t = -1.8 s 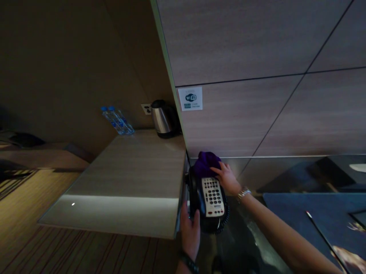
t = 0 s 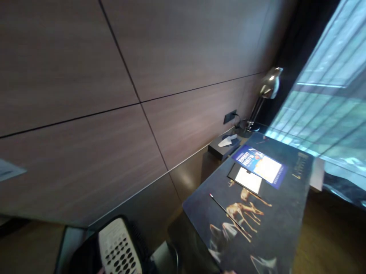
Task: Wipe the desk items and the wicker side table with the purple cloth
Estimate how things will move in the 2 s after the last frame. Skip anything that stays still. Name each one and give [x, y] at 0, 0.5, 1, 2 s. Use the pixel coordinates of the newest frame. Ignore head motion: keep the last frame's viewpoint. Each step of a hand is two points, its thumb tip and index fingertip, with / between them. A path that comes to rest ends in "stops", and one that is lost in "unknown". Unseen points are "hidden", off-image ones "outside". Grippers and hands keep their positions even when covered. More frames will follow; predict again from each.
purple cloth: hidden hidden [294, 147] [289, 207]
notepad in black holder: [246, 179] [246, 179] [246, 179] [191, 218]
black pencil: [230, 217] [230, 194] [230, 176] [176, 216]

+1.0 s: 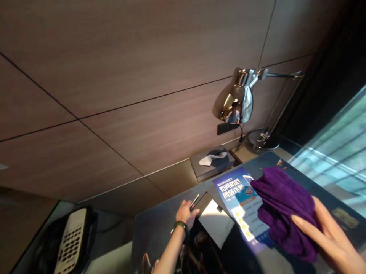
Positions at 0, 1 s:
purple cloth: [284, 212] outside
notepad in black holder: [214, 218] [134, 236]
black pencil: [189, 208] [114, 231]
left hand: [194, 212]/[192, 210] [122, 236]/[116, 229]
right hand: [292, 215]/[286, 194] outside

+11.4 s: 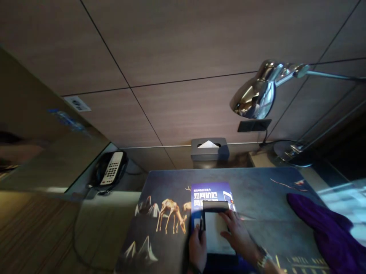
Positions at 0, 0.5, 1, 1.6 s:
black pencil: [201, 226] [206, 262] [218, 253] [216, 253]
left hand: [201, 230]/[200, 225] [213, 252]/[212, 247] [213, 272]/[208, 247] [198, 269]/[202, 244]

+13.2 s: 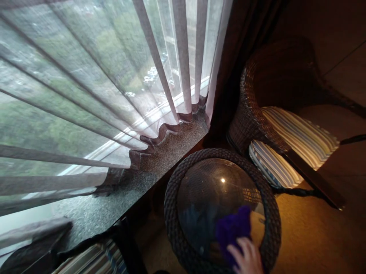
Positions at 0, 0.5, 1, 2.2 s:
purple cloth: hidden [246, 177] [236, 224] [227, 211]
round black ashtray: hidden [179, 235] [213, 183] [208, 183]
small white matchbox: hidden [161, 239] [201, 176] hidden

